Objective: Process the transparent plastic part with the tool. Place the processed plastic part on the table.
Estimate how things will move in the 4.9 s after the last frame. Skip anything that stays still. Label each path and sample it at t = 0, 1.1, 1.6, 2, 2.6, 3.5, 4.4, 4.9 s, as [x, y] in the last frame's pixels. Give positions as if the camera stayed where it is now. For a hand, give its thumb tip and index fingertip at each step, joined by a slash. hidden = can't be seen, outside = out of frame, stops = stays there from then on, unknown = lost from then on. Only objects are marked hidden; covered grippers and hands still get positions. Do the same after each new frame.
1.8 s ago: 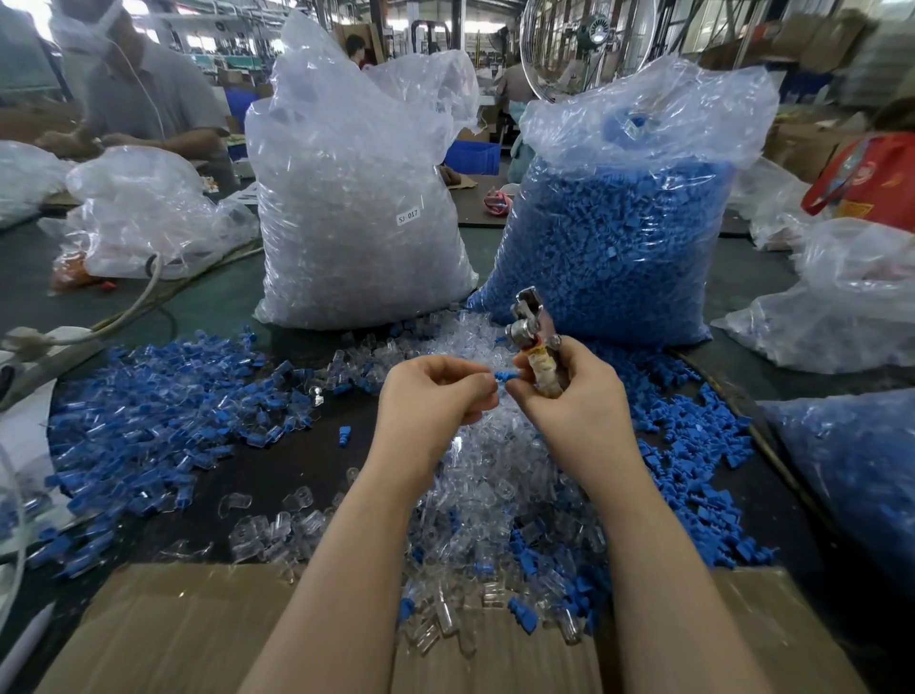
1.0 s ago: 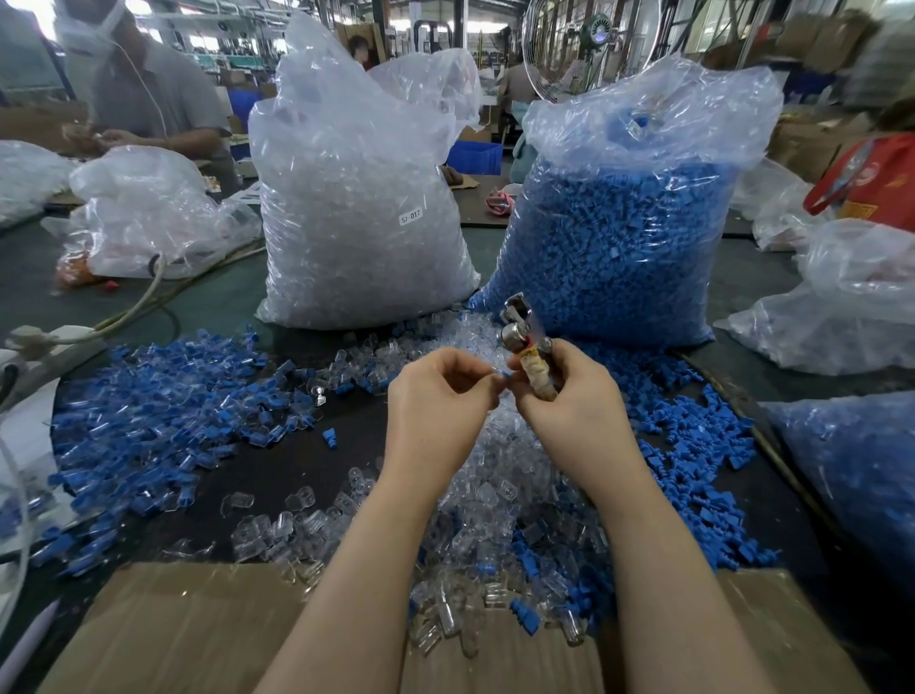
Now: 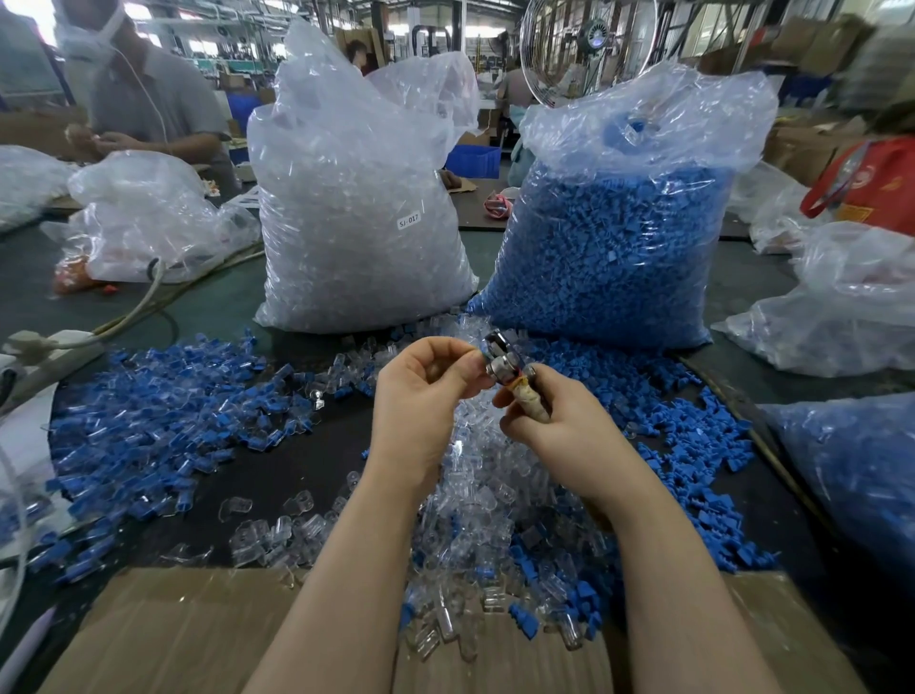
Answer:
metal pliers with taped handles: [515, 378] [555, 379] [592, 414] [584, 413] [592, 389] [592, 371] [598, 348] [598, 336]
small blue plastic plug: [486, 359] [338, 347] hidden hidden hidden hidden hidden hidden
transparent plastic part: [483, 366] [340, 353] hidden hidden hidden hidden hidden hidden
transparent plastic part: hidden hidden hidden hidden hidden [425, 403] [434, 401] [474, 354]
left hand: [481, 357]/[478, 356] [342, 353]/[343, 353] [220, 397]/[229, 387] [408, 419]/[418, 407] [430, 441]/[428, 427] [428, 410]/[422, 394] [444, 403]/[428, 396] [471, 357]/[469, 350]
right hand: [502, 417]/[496, 403] [558, 404]/[568, 409] [594, 440]/[614, 435] [591, 442]/[608, 435] [592, 416]/[609, 419] [592, 395]/[600, 403] [573, 365]/[582, 379] [561, 358]/[563, 362]

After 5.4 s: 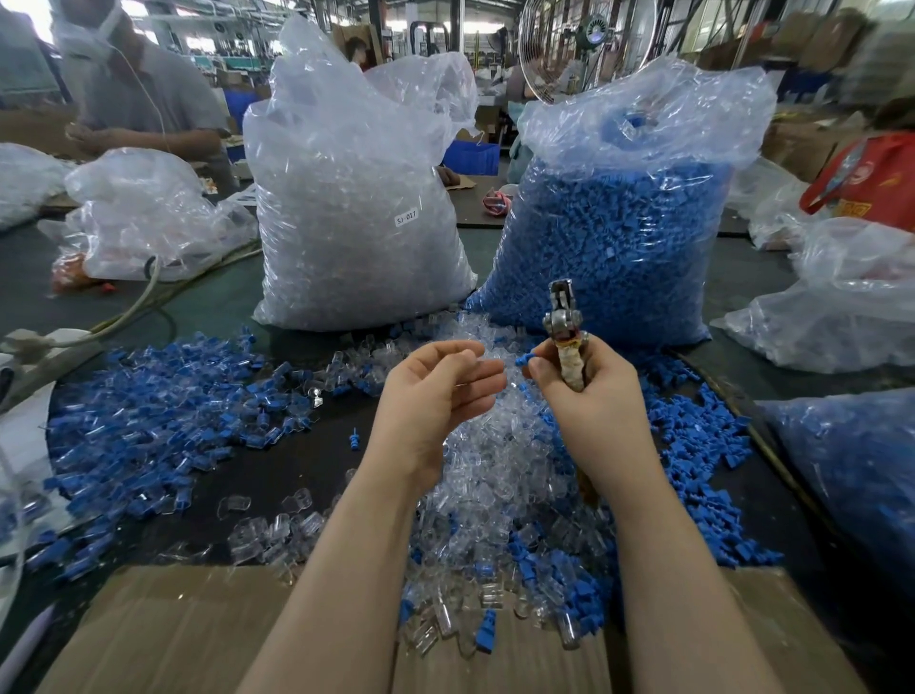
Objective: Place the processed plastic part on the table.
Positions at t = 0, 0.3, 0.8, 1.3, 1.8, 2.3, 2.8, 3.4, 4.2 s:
metal pliers with taped handles: [566, 333] [565, 331] [561, 329] [547, 334] [542, 353] [526, 375] [525, 378] [587, 396] [577, 413]
small blue plastic plug: [523, 359] [519, 354] [515, 346] [513, 347] [494, 346] [492, 345] [492, 345] hidden hidden
transparent plastic part: [478, 353] [475, 354] [511, 357] [509, 354] [491, 354] [491, 354] [489, 354] hidden hidden
left hand: [471, 354]/[483, 349] [475, 359]/[476, 349] [509, 361]/[507, 351] [511, 360]/[510, 351] [489, 354]/[488, 350] [489, 354]/[488, 351] [486, 356]/[486, 351] [249, 395]/[252, 385] [411, 417]/[416, 390]
right hand: [529, 358]/[536, 364] [526, 355]/[532, 357] [525, 347]/[532, 354] [519, 352]/[523, 357] [525, 377]/[525, 379] [515, 403]/[516, 400] [528, 415]/[515, 413] [590, 424]/[604, 427] [584, 437]/[602, 441]

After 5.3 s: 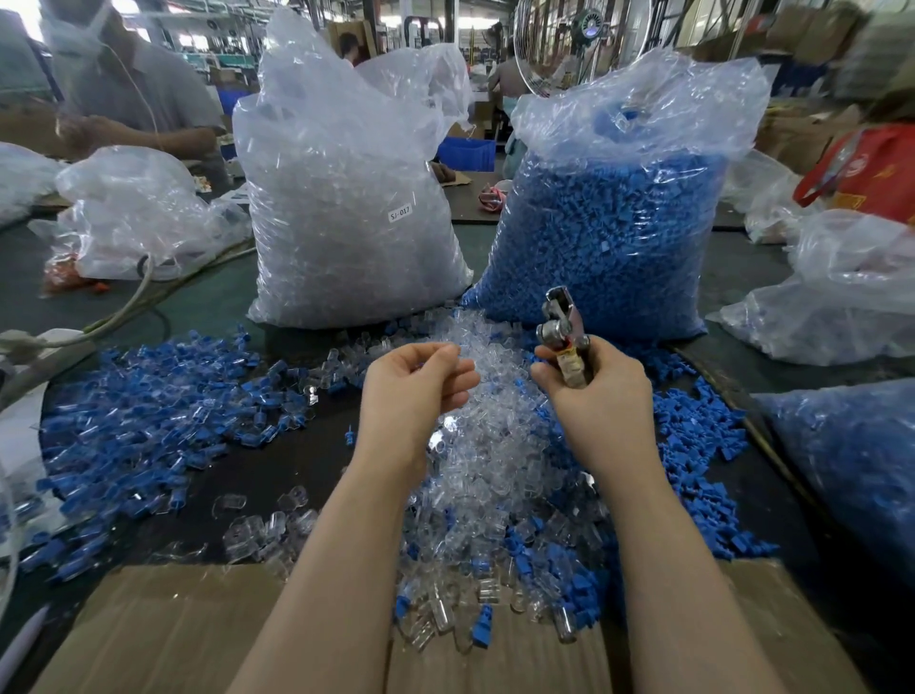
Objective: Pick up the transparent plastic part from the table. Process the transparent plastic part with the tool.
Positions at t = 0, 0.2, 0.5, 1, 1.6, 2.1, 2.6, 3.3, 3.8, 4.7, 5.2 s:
metal pliers with taped handles: [565, 342] [560, 341] [555, 336] [547, 333] [541, 329] [537, 334] [523, 368] [522, 373] [521, 375] [537, 381] [520, 380]
small blue plastic plug: hidden hidden [508, 353] [506, 350] [507, 351] [504, 353] [488, 345] [492, 345] [490, 347] hidden hidden
transparent plastic part: [457, 351] [475, 350] [483, 355] [497, 355] [502, 358] [501, 361] [486, 354] [489, 353] [487, 355] hidden hidden
left hand: [452, 348]/[459, 351] [474, 347]/[476, 348] [479, 356]/[477, 352] [497, 357]/[495, 352] [504, 358]/[503, 352] [497, 355]/[499, 357] [481, 347]/[481, 349] [483, 354]/[484, 351] [482, 354]/[485, 354] [229, 417]/[234, 396] [518, 349]/[500, 376]
right hand: [530, 363]/[540, 361] [530, 363]/[530, 358] [518, 355]/[525, 359] [516, 351]/[530, 361] [517, 352]/[514, 365] [512, 353]/[510, 369] [506, 389]/[518, 396] [522, 406]/[509, 405] [524, 402]/[510, 404] [532, 395]/[549, 405] [521, 399]/[528, 394]

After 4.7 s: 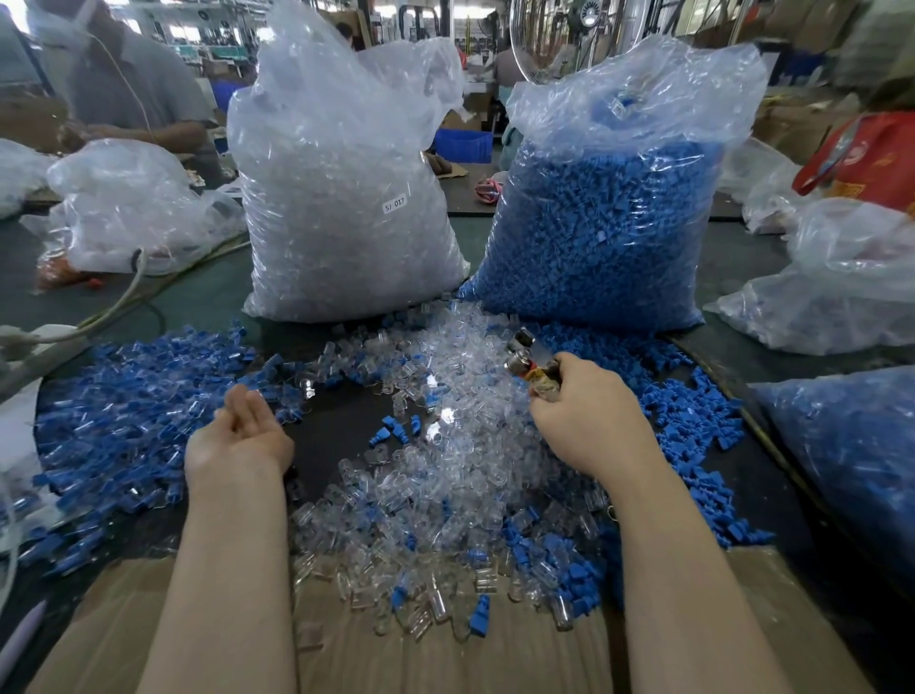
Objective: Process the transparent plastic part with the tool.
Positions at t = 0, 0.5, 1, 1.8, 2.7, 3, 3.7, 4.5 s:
metal pliers with taped handles: [535, 372] [518, 371] [477, 369] [563, 381] [557, 327] [557, 315] [539, 291] [520, 291]
transparent plastic part: hidden hidden hidden hidden hidden [428, 400] [485, 358] [497, 355]
left hand: [226, 411]/[230, 390] [515, 340]/[498, 368] [469, 348]/[461, 369] [414, 438]/[415, 430] [428, 420]/[431, 410] [430, 397]/[430, 405] [482, 363]/[480, 357] [493, 358]/[489, 353]
right hand: [530, 386]/[547, 396] [519, 391]/[526, 386] [517, 408]/[523, 371] [585, 428]/[599, 431] [552, 376]/[554, 375] [546, 365]/[545, 368] [505, 354]/[512, 354] [506, 351]/[505, 357]

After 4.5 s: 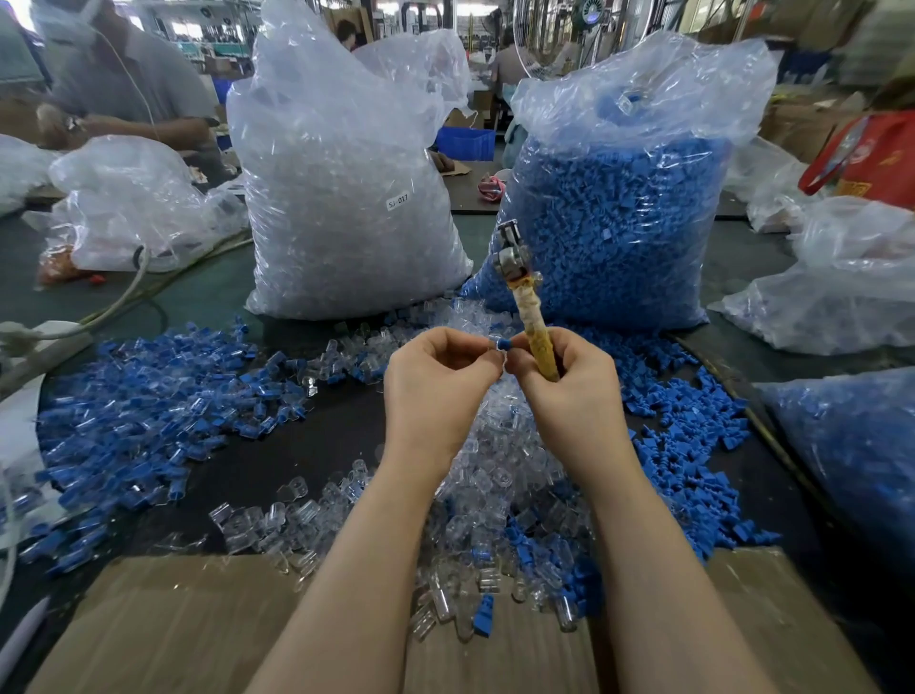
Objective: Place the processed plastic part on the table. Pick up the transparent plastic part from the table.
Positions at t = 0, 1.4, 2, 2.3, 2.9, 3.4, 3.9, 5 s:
metal pliers with taped handles: [523, 289] [481, 352] [477, 352] [475, 351] [475, 353] [474, 353] [569, 358] [588, 367]
small blue plastic plug: [503, 343] [435, 314] [433, 319] [434, 322] [434, 323] [432, 323] hidden hidden
transparent plastic part: [500, 353] [432, 322] [430, 327] [431, 330] [432, 332] [430, 332] hidden hidden
left hand: [496, 356]/[492, 351] [427, 321]/[428, 321] [425, 324]/[426, 321] [430, 324]/[431, 323] [433, 325]/[433, 326] [427, 330]/[431, 328] [212, 436]/[229, 423] [402, 405]/[399, 411]
right hand: [509, 349]/[508, 356] [493, 422]/[502, 396] [499, 427]/[500, 394] [499, 430]/[498, 397] [504, 434]/[492, 396] [507, 422]/[494, 400] [586, 399]/[600, 398] [603, 417]/[643, 399]

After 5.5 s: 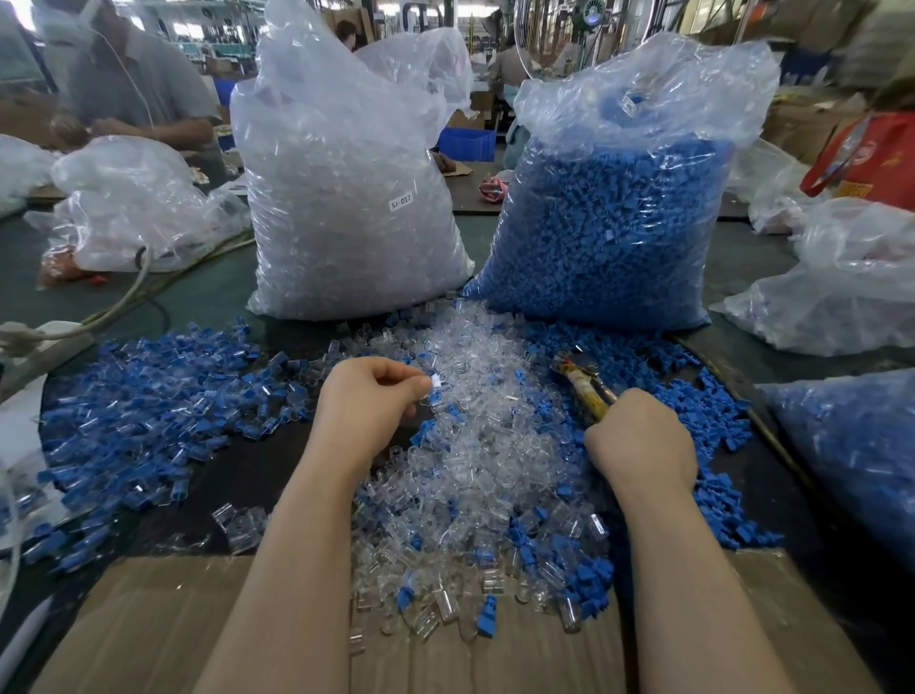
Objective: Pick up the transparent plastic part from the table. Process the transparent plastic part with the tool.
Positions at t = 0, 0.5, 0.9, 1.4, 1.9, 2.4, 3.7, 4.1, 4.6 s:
metal pliers with taped handles: [583, 385] [585, 345] [539, 304] [542, 299] [529, 300] [527, 319] [492, 361] [491, 364] [550, 352]
small blue plastic plug: hidden hidden hidden [502, 359] [505, 355] [472, 339] [452, 326] [451, 330] [313, 347]
transparent plastic part: [433, 382] [463, 363] [485, 366] [490, 365] [500, 362] [470, 348] [451, 335] [450, 338] [314, 353]
left hand: [427, 377]/[424, 381] [461, 364]/[454, 365] [485, 367]/[480, 363] [487, 369]/[483, 362] [499, 363]/[497, 357] [465, 344]/[465, 341] [444, 333]/[448, 326] [444, 337]/[448, 332] [316, 352]/[316, 352]
right hand: [606, 430]/[618, 430] [589, 382]/[613, 396] [519, 359]/[518, 363] [501, 362]/[513, 355] [507, 357]/[507, 356] [514, 396]/[514, 377] [523, 424]/[511, 406] [524, 424]/[514, 415] [563, 383]/[574, 371]

